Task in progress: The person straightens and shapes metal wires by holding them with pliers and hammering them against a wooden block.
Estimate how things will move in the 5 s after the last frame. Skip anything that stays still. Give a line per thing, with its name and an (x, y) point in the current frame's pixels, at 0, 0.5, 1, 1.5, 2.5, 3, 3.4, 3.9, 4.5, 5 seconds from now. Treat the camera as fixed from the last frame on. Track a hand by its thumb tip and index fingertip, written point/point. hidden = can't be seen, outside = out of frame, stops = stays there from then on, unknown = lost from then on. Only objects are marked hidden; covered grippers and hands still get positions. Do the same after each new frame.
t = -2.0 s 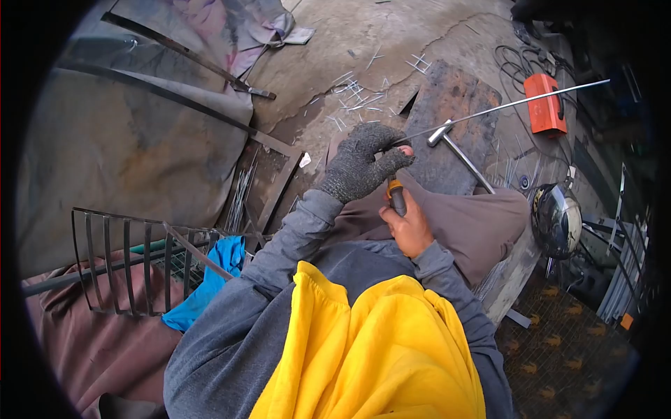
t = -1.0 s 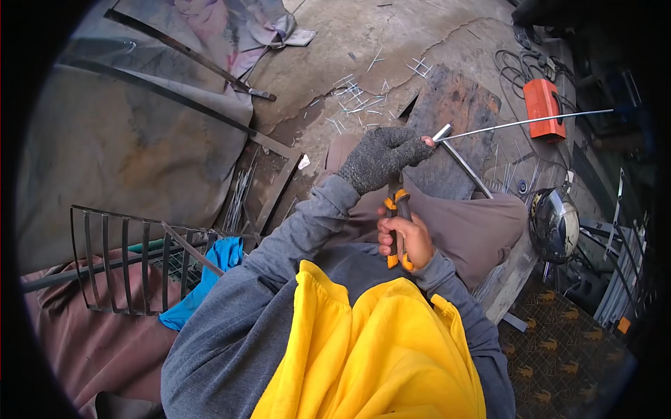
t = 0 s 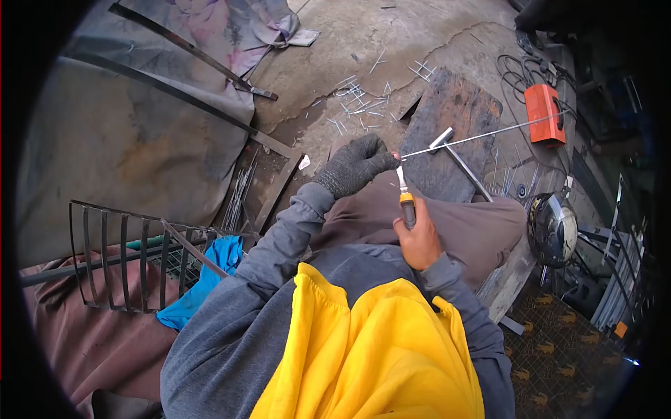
long thin metal wire: (477, 136) (312, 71) (296, 120) (332, 148) (390, 136) (398, 144) (394, 139) (408, 153) (411, 160) (401, 156)
pliers with yellow and gray handles: (406, 200) (404, 143) (404, 158) (382, 183) (401, 184) (403, 190) (406, 192) (406, 197) (407, 199) (408, 203)
left hand: (397, 158)/(380, 162) (320, 117)/(330, 115) (295, 117)/(304, 114) (325, 112)/(325, 112) (378, 137)/(378, 120) (389, 149)/(390, 143) (391, 153)/(393, 141) (388, 164)/(399, 146) (385, 172)/(401, 152) (391, 169)/(395, 152)
right hand: (399, 220)/(402, 205) (396, 170)/(407, 147) (397, 184)/(410, 154) (374, 208)/(389, 164) (389, 199)/(384, 169) (393, 206)/(388, 191) (398, 207)/(392, 192) (401, 214)/(393, 197) (401, 217)/(393, 201) (404, 220)/(395, 203)

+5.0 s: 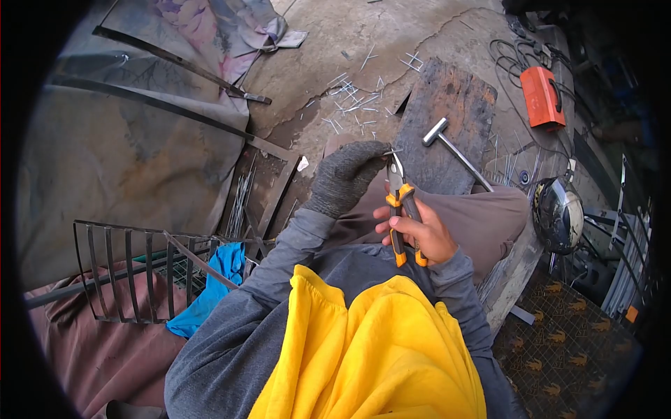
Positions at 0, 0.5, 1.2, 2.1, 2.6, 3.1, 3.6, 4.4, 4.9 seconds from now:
long thin metal wire: (389, 153) (394, 161) (403, 168) (404, 158) (345, 121) (351, 118) (394, 159) (424, 167) (410, 166)
pliers with yellow and gray handles: (401, 200) (403, 203) (409, 208) (407, 205) (420, 169) (422, 157) (423, 172) hidden hidden
left hand: (380, 167)/(383, 149) (380, 173)/(385, 157) (394, 171)/(388, 172) (395, 164)/(391, 167) (342, 126)/(343, 144) (351, 123)/(353, 142) (388, 162)/(379, 174) (416, 167)/(409, 167) (394, 174)/(391, 169)
right hand: (396, 218)/(388, 202) (395, 220)/(386, 207) (398, 224)/(395, 219) (399, 231)/(393, 216) (402, 190)/(405, 174) (416, 174)/(420, 153) (423, 183)/(428, 162) (428, 173)/(426, 166) (467, 158)/(460, 159)

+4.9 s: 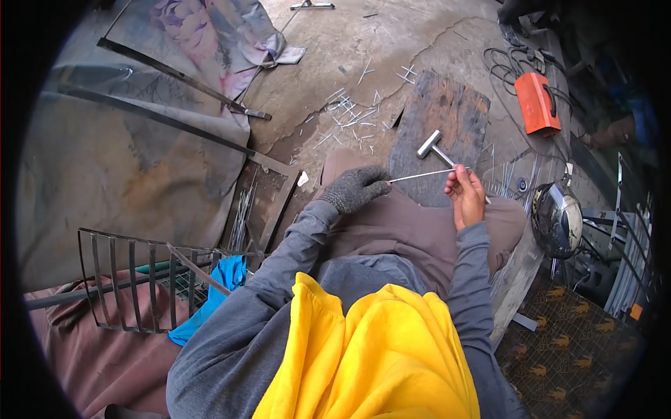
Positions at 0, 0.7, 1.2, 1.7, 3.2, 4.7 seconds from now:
long thin metal wire: (404, 178) (369, 151) (390, 155) (391, 158) (397, 156) (397, 156)
steel hammer: (446, 158) (450, 159) (485, 168) (484, 153) (476, 172) (476, 162)
left hand: (388, 187)/(386, 182) (353, 158)/(353, 157) (364, 159)/(364, 158) (365, 162)/(365, 159) (376, 158)/(376, 158) (377, 157)/(374, 158)
right hand: (459, 169)/(452, 169) (463, 174)/(472, 169) (483, 189)/(480, 194) (480, 182)/(485, 179) (479, 195)/(474, 203) (475, 187)/(471, 196)

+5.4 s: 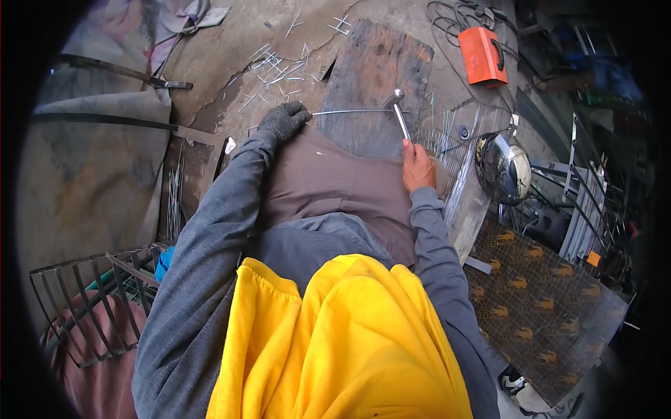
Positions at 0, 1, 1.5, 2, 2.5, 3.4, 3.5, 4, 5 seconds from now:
steel hammer: (402, 119) (385, 117) (371, 117) (364, 118) (349, 117) (383, 103) (360, 119) (407, 146) (387, 119)
right hand: (406, 143)/(409, 154) (391, 144)/(397, 153) (382, 139)/(391, 151) (372, 141)/(380, 150) (360, 141)/(373, 150) (392, 133)/(394, 137) (371, 141)/(380, 145) (415, 167)/(416, 179) (392, 142)/(399, 152)

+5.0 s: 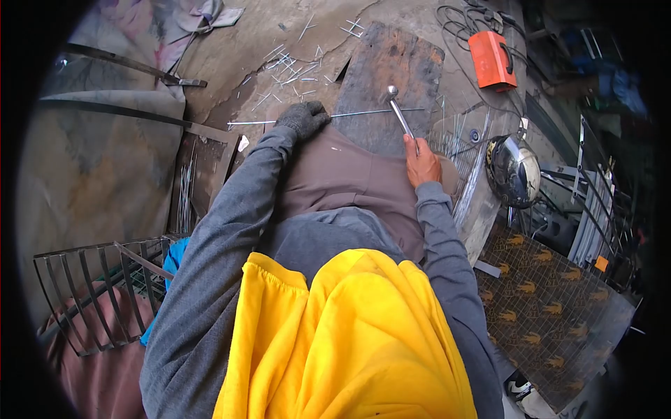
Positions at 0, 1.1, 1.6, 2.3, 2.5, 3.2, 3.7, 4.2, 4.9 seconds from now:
long thin metal wire: (333, 115) (339, 108) (341, 105) (333, 111) (334, 111) (348, 102) (349, 101) (351, 107) outside
steel hammer: (401, 117) (393, 114) (435, 102) (402, 112) (393, 113) (418, 130) (427, 130) stops
left hand: (326, 117)/(320, 116) (325, 110)/(321, 112) (324, 109)/(320, 109) (325, 113)/(320, 111) (326, 113)/(322, 112) (327, 112)/(325, 116) (348, 105)/(346, 112) (351, 114)/(349, 118) (317, 9)/(314, 2)
right hand: (405, 139)/(412, 150) (400, 133)/(407, 144) (437, 129)/(437, 137) (408, 134)/(412, 143) (402, 135)/(409, 146) (422, 150)/(425, 163) (435, 148)/(425, 165) stops

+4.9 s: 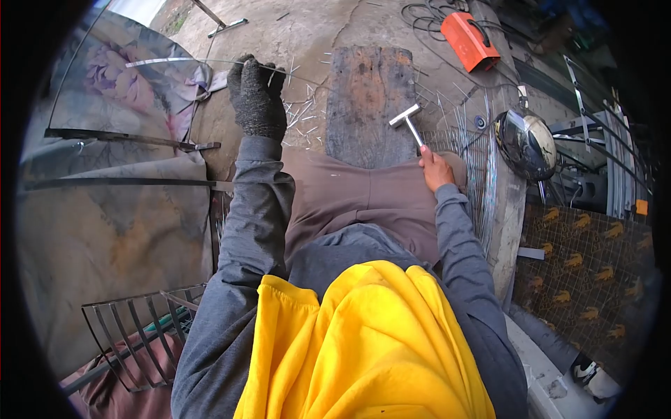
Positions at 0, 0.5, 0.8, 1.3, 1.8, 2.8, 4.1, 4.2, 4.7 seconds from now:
long thin metal wire: (236, 63) (338, 142) (337, 142) (332, 139) (335, 136) (341, 137) (341, 136) (342, 135) (337, 138)
steel hammer: (413, 129) (423, 122) (407, 122) (401, 128) (400, 128) (374, 109) (390, 120) (387, 129) (390, 122)
left hand: (258, 67)/(256, 61) (339, 138)/(342, 136) (342, 140)/(345, 141) (340, 143)/(338, 154) (292, 153)/(288, 148) (320, 148)/(318, 146) (308, 151)/(306, 149) (306, 152)/(303, 150) (296, 156)/(296, 155)
right hand: (424, 146)/(422, 164) (430, 145)/(429, 157) (416, 141)/(420, 154) (406, 146)/(417, 155) (407, 146)/(418, 154) (387, 138)/(397, 137) (396, 143)/(407, 149) stops

